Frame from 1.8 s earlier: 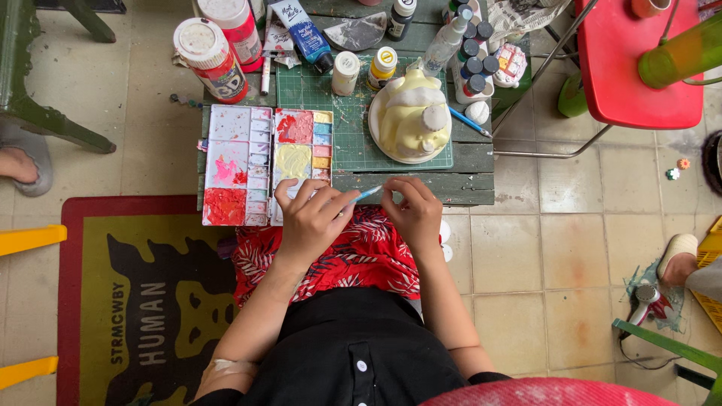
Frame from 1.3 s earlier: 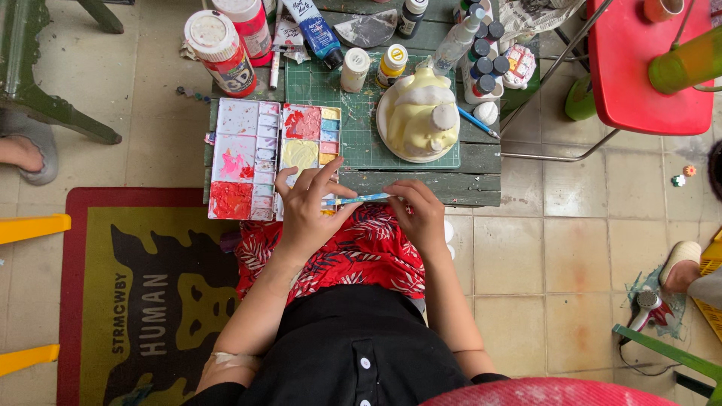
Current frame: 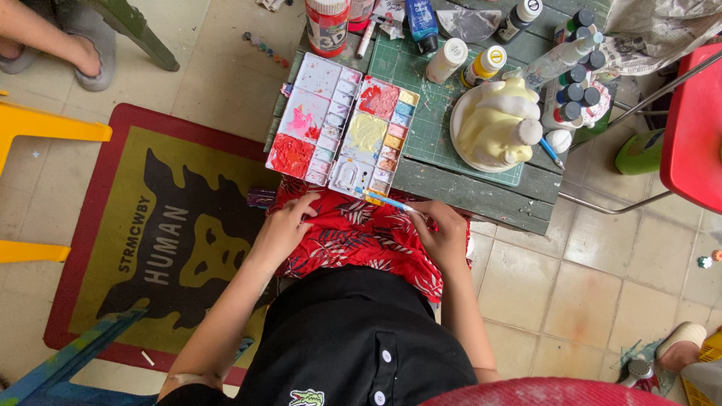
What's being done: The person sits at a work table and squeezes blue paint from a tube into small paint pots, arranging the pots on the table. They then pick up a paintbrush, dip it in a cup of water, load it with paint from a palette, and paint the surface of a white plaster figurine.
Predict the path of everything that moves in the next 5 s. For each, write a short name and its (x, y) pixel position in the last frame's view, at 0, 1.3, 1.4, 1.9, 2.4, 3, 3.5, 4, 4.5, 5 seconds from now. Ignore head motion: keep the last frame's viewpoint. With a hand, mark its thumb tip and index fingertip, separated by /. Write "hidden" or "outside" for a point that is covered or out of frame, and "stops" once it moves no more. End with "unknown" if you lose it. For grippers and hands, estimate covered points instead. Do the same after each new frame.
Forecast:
blue and white paintbrush: (390, 202) (360, 224) (360, 228) (363, 229) (374, 212) (384, 210) (381, 207) (374, 195) (375, 200) (380, 204)
red leaf-patterned cloth: (352, 236) (361, 236) (361, 237) (361, 239) (359, 237) (357, 237) (368, 242) stops
left hand: (308, 226)/(315, 196) (330, 222)/(328, 215) (323, 221)/(333, 210) (324, 222)/(330, 217) (314, 225)/(309, 202) (290, 216)/(294, 207) (338, 238)/(342, 212) (381, 204)/(385, 198) (389, 210)/(394, 202) (391, 213)/(394, 206)
right hand: (411, 211)/(413, 205) (371, 229)/(373, 225) (370, 233)/(372, 229) (372, 234)/(375, 229) (395, 225)/(395, 221) (402, 221)/(402, 218) (401, 223)/(399, 218) (400, 220)/(402, 212) (402, 217)/(407, 210) (398, 219)/(414, 202)

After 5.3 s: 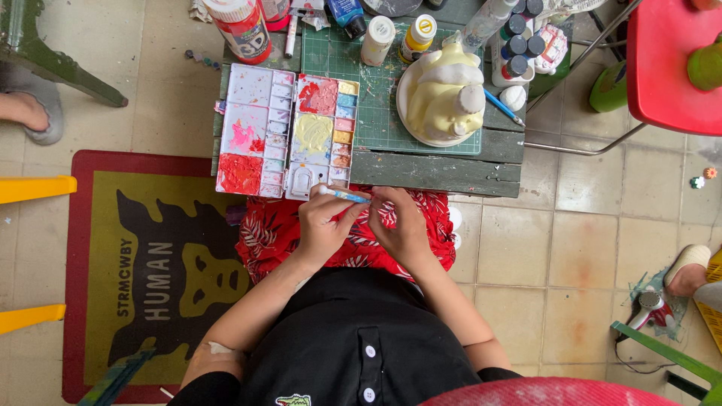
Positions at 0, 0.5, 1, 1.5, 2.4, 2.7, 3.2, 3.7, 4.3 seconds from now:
right hand: (372, 207)/(381, 188) (368, 209)/(379, 190) (372, 208)/(399, 191) (373, 215)/(392, 201) (389, 211)/(402, 200) (379, 214)/(395, 200) (375, 214)/(396, 197) (378, 207)/(386, 196) (371, 210)/(393, 198)

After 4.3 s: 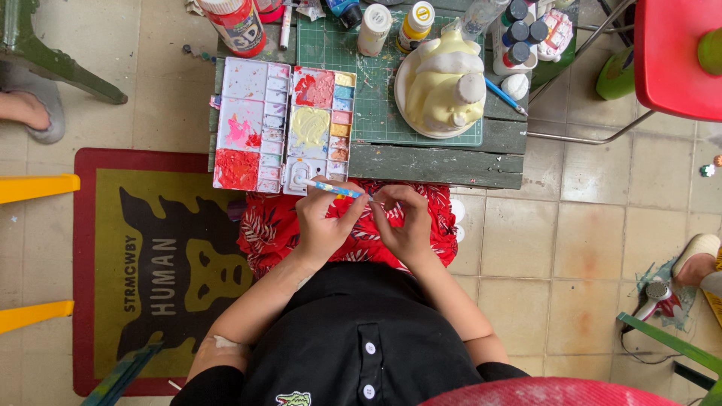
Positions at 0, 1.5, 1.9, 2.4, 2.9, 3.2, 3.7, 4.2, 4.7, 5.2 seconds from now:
blue and white paintbrush: (344, 192) (344, 179) (344, 179) (346, 185) (337, 179) (344, 185) (343, 185) (340, 191) (336, 195) (343, 199)
right hand: (372, 203)/(393, 191) (370, 218)/(381, 203) (370, 217)/(381, 200) (375, 214)/(389, 190) (381, 219)/(390, 207) (374, 218)/(391, 207) (372, 213)/(384, 201) (374, 211)/(383, 199) (374, 210)/(397, 195) (388, 205)/(399, 196)

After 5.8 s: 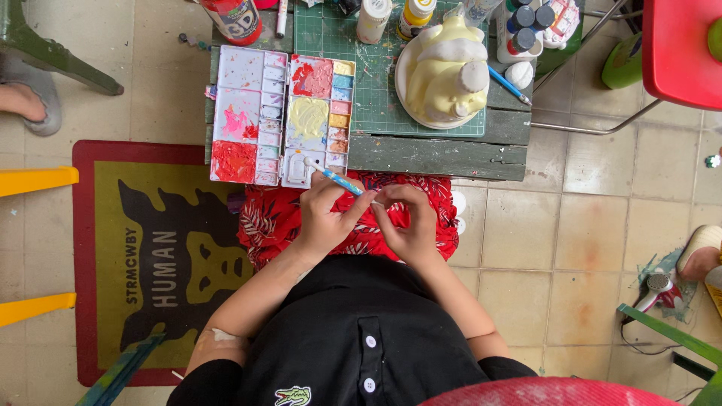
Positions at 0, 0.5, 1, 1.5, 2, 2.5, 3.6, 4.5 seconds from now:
blue and white paintbrush: (344, 184) (354, 191) (328, 168) (328, 167) (342, 151) (341, 154) (354, 166) (313, 138)
left hand: (370, 192)/(361, 191) (375, 190)/(364, 191) (355, 172)/(346, 171) (354, 174)/(348, 174) (360, 173)/(359, 173) (360, 171)/(359, 175) (371, 177)/(358, 179) (338, 150)/(341, 148)
right hand: (376, 206)/(391, 192) (379, 199)/(389, 175) (388, 190)/(393, 178) (371, 198)/(391, 181) (366, 206)/(373, 184) (366, 203)/(374, 186) (371, 192)/(381, 173) (387, 199)/(387, 194)

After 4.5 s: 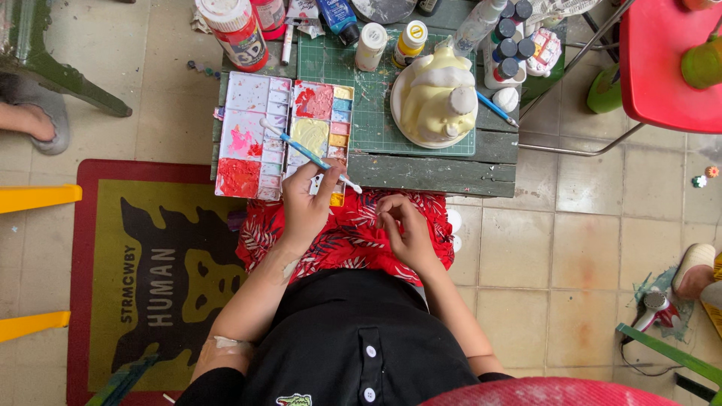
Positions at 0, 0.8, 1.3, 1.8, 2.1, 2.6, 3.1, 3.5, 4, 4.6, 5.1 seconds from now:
blue and white paintbrush: (312, 157) (341, 178) (356, 187) (353, 185) (368, 185) (355, 152) (354, 161) (378, 192) (373, 198) (351, 178) (360, 189)
left hand: (337, 168)/(340, 166) (366, 189)/(363, 185) (380, 195)/(371, 192) (374, 196)/(367, 190) (380, 198)/(367, 191) (374, 169)/(367, 168) (374, 178)/(371, 170) (390, 197)/(384, 190) (385, 197)/(379, 191) (372, 185)/(367, 179) (376, 191)/(371, 185)
right hand: (384, 216)/(384, 211) (372, 208)/(381, 192) (381, 201)/(385, 186) (380, 198)/(394, 179) (381, 201)/(381, 182) (388, 199)/(393, 188) (384, 199)/(406, 185) (388, 196)/(404, 176) (384, 195)/(401, 179) (386, 198)/(400, 187) (380, 195)/(392, 176)

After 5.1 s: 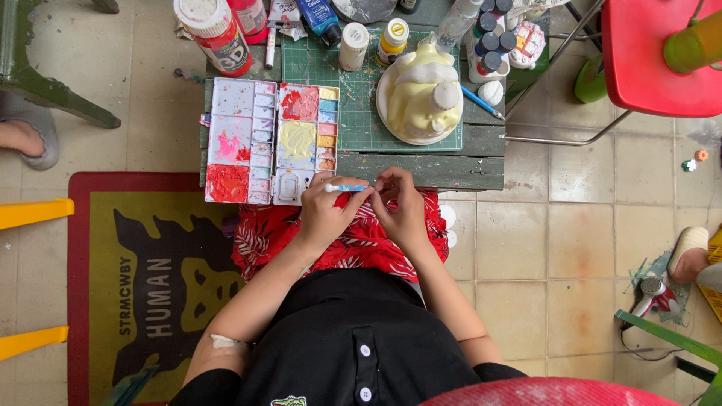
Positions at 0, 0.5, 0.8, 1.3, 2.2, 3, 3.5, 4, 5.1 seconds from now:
blue and white paintbrush: (352, 188) (342, 171) (334, 170) (332, 164) (355, 185) (362, 178) (351, 144) (351, 126) (355, 125)
left hand: (368, 190)/(363, 184) (363, 178)/(360, 173) (357, 175)/(354, 169) (355, 174)/(357, 167) (365, 197)/(369, 189) (371, 196)/(373, 188) (361, 170)/(348, 144) (355, 144)/(347, 136) (287, 112)/(283, 103)
right hand: (373, 193)/(384, 174) (376, 194)/(388, 186) (386, 189)/(395, 184) (378, 187)/(391, 171) (376, 200)/(383, 191) (378, 206)/(382, 199) (392, 196)/(388, 194) (494, 167)/(499, 160) outside

